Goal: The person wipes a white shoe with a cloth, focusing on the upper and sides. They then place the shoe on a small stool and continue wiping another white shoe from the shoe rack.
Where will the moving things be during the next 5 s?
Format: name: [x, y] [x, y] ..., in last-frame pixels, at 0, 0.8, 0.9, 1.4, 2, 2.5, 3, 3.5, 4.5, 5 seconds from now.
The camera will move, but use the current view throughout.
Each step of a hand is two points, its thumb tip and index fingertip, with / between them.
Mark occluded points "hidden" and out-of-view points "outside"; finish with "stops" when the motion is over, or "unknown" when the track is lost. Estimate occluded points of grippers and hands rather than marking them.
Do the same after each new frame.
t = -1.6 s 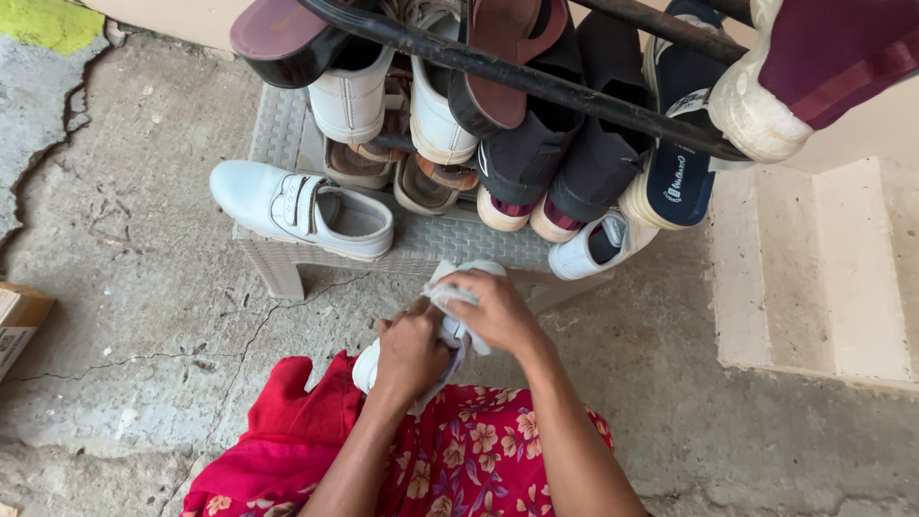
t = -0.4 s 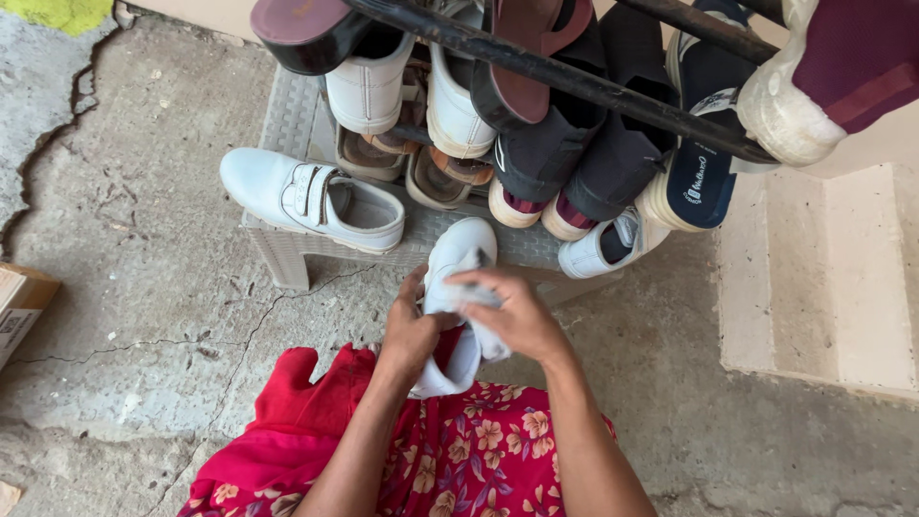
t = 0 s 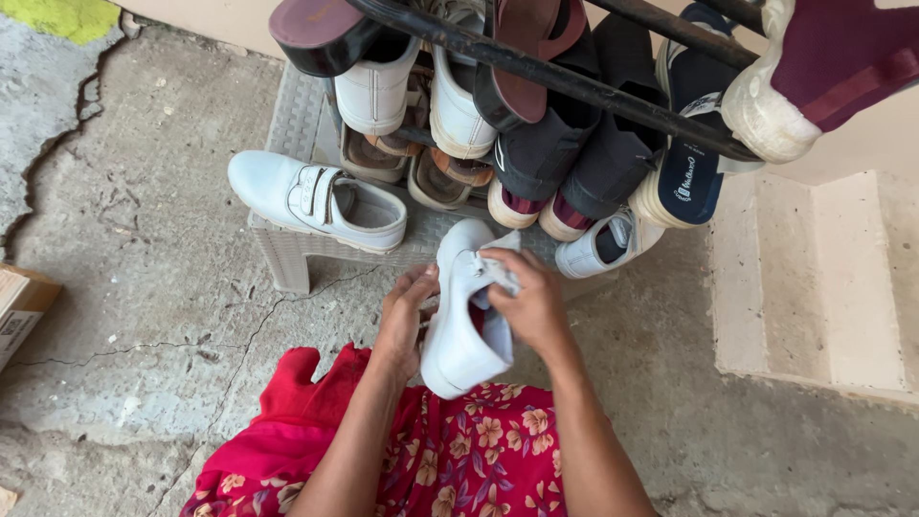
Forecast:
white velcro shoe with red insole: [465, 312] [463, 306] [457, 311] [452, 306] [465, 339] [480, 336] [466, 334] [484, 345] [486, 358] [467, 355]
light grey cloth: [491, 267] [492, 269] [484, 287] [457, 406] [520, 407] [600, 322] [566, 364] [559, 319] [523, 266] [488, 282]
left hand: [438, 270]/[432, 271] [454, 274]/[442, 275] [444, 276]/[447, 264] [413, 270]/[452, 281] [447, 305]/[489, 317] [458, 326]/[482, 318] [445, 321]/[478, 303] [446, 300]/[496, 313] [481, 318]/[497, 323] [475, 323]/[469, 325]
right hand: [489, 292]/[479, 257] [471, 289]/[484, 262] [465, 333]/[471, 302] [439, 442]/[414, 419] [518, 435]/[527, 396] [596, 326]/[630, 280] [598, 324]/[607, 297] [541, 325]/[547, 293] [534, 306]/[511, 276] [498, 319]/[475, 299]

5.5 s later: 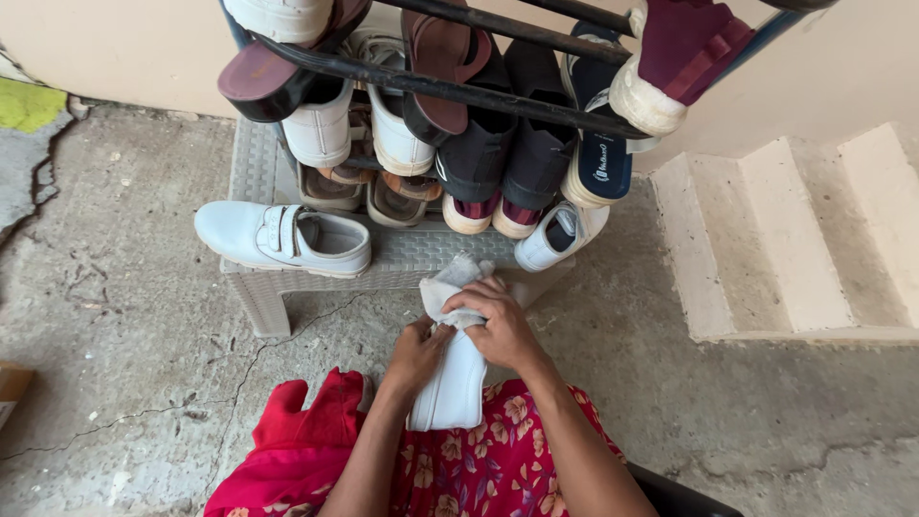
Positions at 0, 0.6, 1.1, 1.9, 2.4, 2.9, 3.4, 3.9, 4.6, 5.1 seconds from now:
white velcro shoe with red insole: [454, 359] [452, 326] [453, 316] [444, 311] [442, 308] [459, 324] [469, 321] [441, 326] [363, 289] [414, 266]
light grey cloth: [455, 289] [487, 289] [515, 287] [519, 342] [461, 332] [539, 292] [522, 274] [506, 337] [458, 378] [500, 362]
left hand: [454, 323]/[449, 317] [435, 296]/[446, 300] [425, 292]/[448, 299] [408, 294]/[435, 296] [423, 301]/[415, 295] [434, 296]/[464, 312] [442, 303]/[469, 309] [418, 323]/[439, 319] [318, 307]/[356, 282] [341, 306]/[394, 281]
right hand: [471, 320]/[450, 311] [493, 303]/[480, 285] [518, 296]/[516, 265] [506, 314]/[502, 289] [460, 383]/[438, 359] [540, 296]/[532, 266] [519, 282]/[514, 263] [495, 340]/[482, 301] [418, 469]/[436, 381] [446, 410]/[466, 399]

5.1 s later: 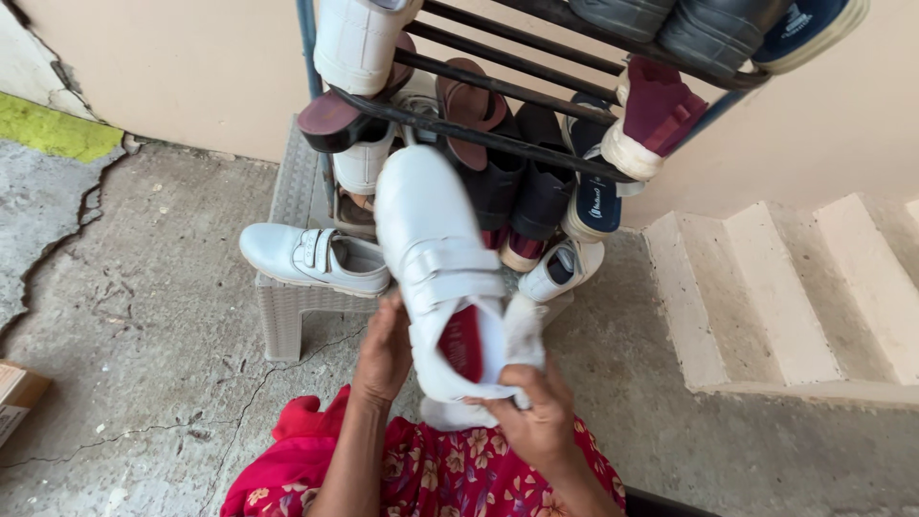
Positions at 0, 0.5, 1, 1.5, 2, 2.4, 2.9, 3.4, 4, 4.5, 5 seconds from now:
white velcro shoe with red insole: [442, 276] [507, 154] [472, 57] [457, 82] stops
white velcro shoe with grey insole: [317, 258] [317, 258] [317, 258] [317, 258] [317, 258] [317, 258] [326, 260] [398, 296] [400, 294] [396, 294] [376, 300]
light grey cloth: [514, 352] [533, 291] [480, 191] [454, 157] [464, 317] [457, 323] [461, 332] [461, 328] [460, 328] [453, 326] [440, 357]
left hand: [384, 301]/[424, 288] [447, 298]/[456, 285] [461, 301]/[465, 288] [464, 307]/[466, 294] [438, 301]/[442, 300] [440, 300]/[434, 295] [409, 293]/[391, 260] [455, 340]/[455, 336] [458, 310]/[438, 310] [434, 300]/[430, 300] [375, 301]/[389, 301]
right hand: [467, 392]/[486, 381] [527, 256]/[548, 244] [474, 90]/[502, 77] [461, 88]/[520, 21] [468, 316]/[504, 267] [464, 316]/[473, 293] [466, 305]/[469, 289] [450, 316]/[459, 302] [454, 322]/[455, 306] [451, 327]/[447, 313] [426, 345]/[421, 329]

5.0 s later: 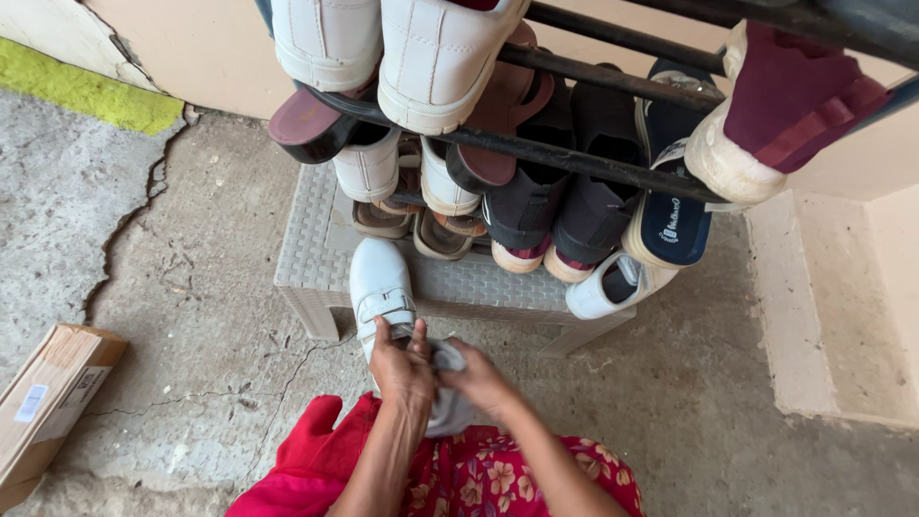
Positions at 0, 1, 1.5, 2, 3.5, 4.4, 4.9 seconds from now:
white velcro shoe with grey insole: [385, 309] [441, 340] [445, 342] [435, 323] [443, 409] [460, 356] [431, 301]
light grey cloth: [449, 388] [459, 313] [475, 314] [494, 342] [471, 311] [461, 426] [514, 329]
left hand: [375, 319]/[395, 316] [428, 338]/[447, 341] [416, 321]/[446, 332] [467, 356]/[458, 351] [454, 329]/[454, 360] [377, 303]/[413, 333] [394, 296]/[413, 297]
right hand: [433, 374]/[431, 351] [468, 351]/[445, 320] [452, 350]/[447, 318] [495, 332]/[495, 310] [479, 324]/[470, 300] [471, 359]/[461, 357] [551, 304]/[546, 286]

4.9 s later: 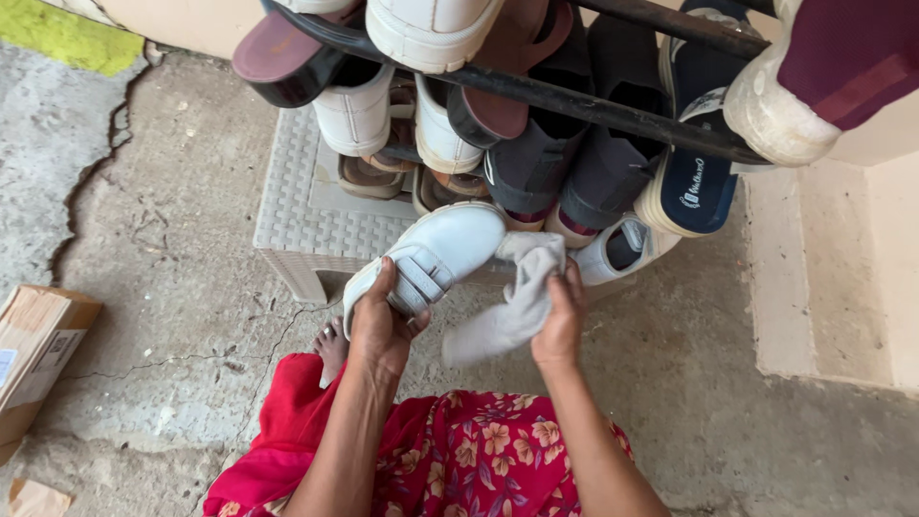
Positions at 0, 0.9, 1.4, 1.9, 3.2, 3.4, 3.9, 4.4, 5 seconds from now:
white velcro shoe with grey insole: [424, 267] [462, 308] [461, 313] [453, 311] [464, 312] [464, 316] [455, 314] [455, 313] [391, 334]
light grey cloth: [513, 299] [513, 304] [494, 310] [488, 279] [471, 295] [502, 332] [505, 312] [479, 369] [510, 336]
left hand: [385, 262]/[405, 263] [434, 295]/[454, 307] [433, 289]/[458, 303] [432, 289]/[452, 309] [423, 289]/[462, 309] [434, 287]/[472, 326] [462, 288]/[457, 314] [466, 327]/[453, 320] [416, 330]/[411, 326]
right hand: [553, 273]/[547, 254] [512, 283]/[508, 258] [484, 294]/[481, 269] [479, 305]/[466, 281] [471, 315]/[464, 292] [503, 290]/[502, 269] [504, 290]/[502, 272] [490, 293]/[485, 276] [534, 285]/[535, 269]

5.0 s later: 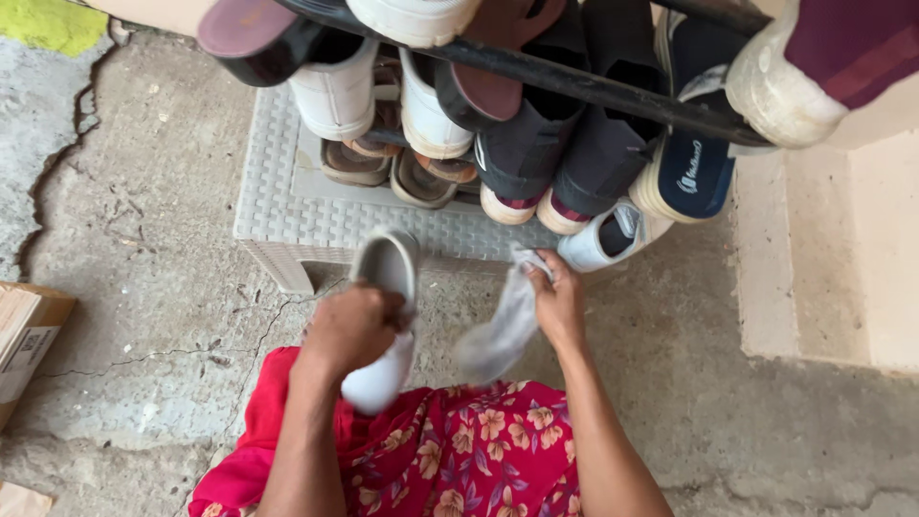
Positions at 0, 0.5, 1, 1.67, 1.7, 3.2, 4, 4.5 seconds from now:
white velcro shoe with grey insole: [382, 322] [431, 397] [412, 390] [458, 299] [463, 297] [426, 274] stops
light grey cloth: [505, 319] [486, 279] [488, 280] [430, 356] [433, 355] [457, 271] [472, 285] [464, 294]
left hand: [408, 317]/[403, 312] [473, 309]/[476, 330] [433, 278]/[437, 311] [383, 240]/[411, 276] [392, 239]/[412, 279] [394, 254]/[429, 260] [393, 259]/[423, 262] [384, 265]/[415, 262]
right hand: [529, 265]/[530, 248] [496, 272]/[485, 264] [495, 300]/[482, 287] [493, 284]/[458, 269] [495, 285]/[461, 270] [453, 277]/[452, 247] [478, 250]/[468, 231] [482, 244]/[473, 220]

